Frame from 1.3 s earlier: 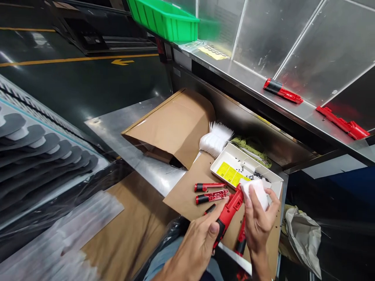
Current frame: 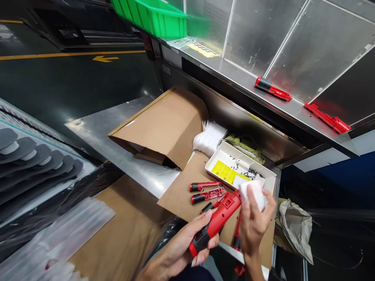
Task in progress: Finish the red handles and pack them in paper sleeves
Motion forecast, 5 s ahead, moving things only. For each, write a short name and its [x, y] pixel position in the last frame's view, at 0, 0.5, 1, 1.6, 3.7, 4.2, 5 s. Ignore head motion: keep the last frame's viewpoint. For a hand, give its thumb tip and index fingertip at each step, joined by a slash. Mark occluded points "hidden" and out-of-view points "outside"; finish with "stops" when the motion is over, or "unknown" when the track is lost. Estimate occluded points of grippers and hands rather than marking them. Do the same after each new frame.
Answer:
red handle with black grip: [217, 222] [219, 215] [216, 218] outside outside [178, 178] [179, 178]
white folded wiping cloth: [253, 194] [248, 191] [241, 204] [227, 280] [271, 279] [239, 240] [241, 228]
left hand: [214, 206]/[225, 217] [217, 207]/[216, 232] [222, 211]/[224, 203] [184, 266]/outside [205, 236]/[208, 252] [178, 183]/[179, 181] [192, 184]/[200, 186]
right hand: [240, 209]/[239, 194] [241, 208]/[237, 193] [244, 209]/[242, 191] outside/[224, 274] outside/[249, 267] [248, 237]/[234, 223] [246, 230]/[237, 216]

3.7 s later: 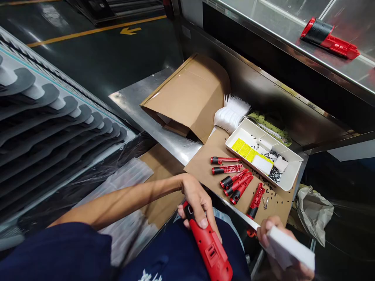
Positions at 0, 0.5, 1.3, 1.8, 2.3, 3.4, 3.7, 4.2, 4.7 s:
red handle with black grip: [207, 244] [199, 149] stops
red handle with black grip: [224, 160] [224, 160] [218, 160] [233, 177] [239, 189] [242, 188] [242, 188] [242, 188] [239, 184]
white folded wiping cloth: [289, 250] [254, 210] [257, 201] [273, 178] [272, 167] [245, 188] [245, 187] [276, 167] [269, 182]
left hand: [224, 201]/[226, 213] [199, 154]/[199, 151] [212, 155]/[219, 159] [226, 182]/[233, 185] [233, 177]/[239, 204] [229, 170]/[244, 179] [229, 173]/[243, 178] [228, 169]/[241, 176] [227, 164]/[242, 175]
right hand: [299, 264]/[265, 234] [264, 210]/[251, 196] [263, 204]/[253, 190] [271, 185]/[273, 165] [261, 181]/[266, 165] [248, 193]/[249, 175] [247, 192]/[248, 174] [269, 177]/[270, 161] [262, 193]/[269, 177]

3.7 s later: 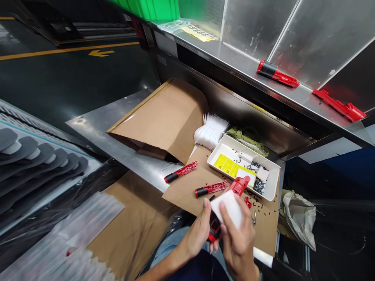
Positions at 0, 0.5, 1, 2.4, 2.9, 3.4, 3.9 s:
red handle with black grip: [226, 209] [226, 210] [223, 206] [220, 207] [191, 280] outside outside
white folded wiping cloth: [227, 208] [255, 182] [250, 199] [253, 186] [232, 260] outside outside
left hand: [210, 197]/[227, 197] [209, 192]/[226, 194] [208, 186]/[227, 194] [211, 189]/[224, 195] [204, 217]/[209, 221] [209, 254]/[225, 243] [210, 256]/[226, 239]
right hand: [231, 213]/[229, 194] [250, 193]/[249, 177] [246, 211]/[248, 194] [250, 196]/[250, 179] outside/[222, 267] outside outside

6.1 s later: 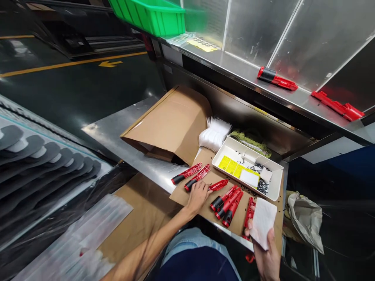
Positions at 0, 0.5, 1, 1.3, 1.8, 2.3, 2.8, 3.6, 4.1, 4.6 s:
red handle with black grip: [214, 187] [237, 215] [247, 223] [246, 226] [248, 230] [252, 225] [252, 227] outside outside outside
white folded wiping cloth: [262, 222] [269, 189] [256, 213] [272, 206] [272, 212] [288, 205] [286, 206] [257, 272] outside outside
left hand: [211, 189]/[212, 189] [229, 203]/[237, 232] [235, 202]/[244, 250] [238, 201]/[256, 237] [243, 205]/[252, 245] [243, 205]/[252, 248] [247, 208]/[255, 227] [227, 251]/[238, 235] [232, 280]/[249, 262] outside
right hand: [272, 227]/[258, 210] [258, 204]/[258, 186] [257, 229]/[255, 209] [263, 223]/[263, 203] [274, 221]/[276, 201] [280, 215]/[286, 196] [278, 223]/[277, 203] outside/[247, 275] outside outside

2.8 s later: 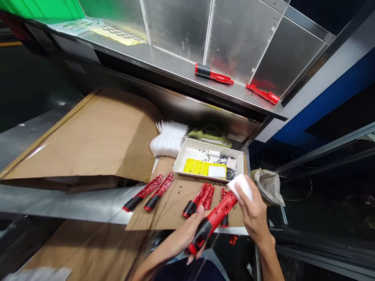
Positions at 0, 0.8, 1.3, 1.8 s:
red handle with black grip: [214, 220] outside outside outside
white folded wiping cloth: [240, 188] [226, 256] outside outside
left hand: [206, 205]/[222, 218] [194, 256]/[207, 234] [199, 280]/[218, 252] outside
right hand: [238, 205]/[232, 189] outside/[218, 265] outside outside

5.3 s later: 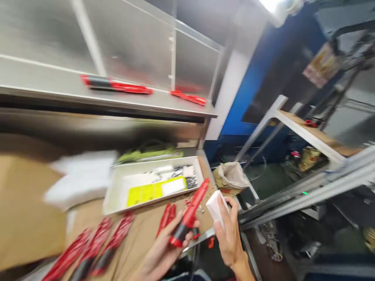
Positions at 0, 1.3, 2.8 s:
red handle with black grip: [190, 213] [172, 243] [167, 239]
white folded wiping cloth: [217, 207] [189, 202] [186, 211]
left hand: [185, 216]/[192, 214] [143, 244]/[173, 236] [141, 246]/[162, 226]
right hand: [220, 219]/[221, 195] [185, 226]/[179, 209] [186, 221]/[177, 207]

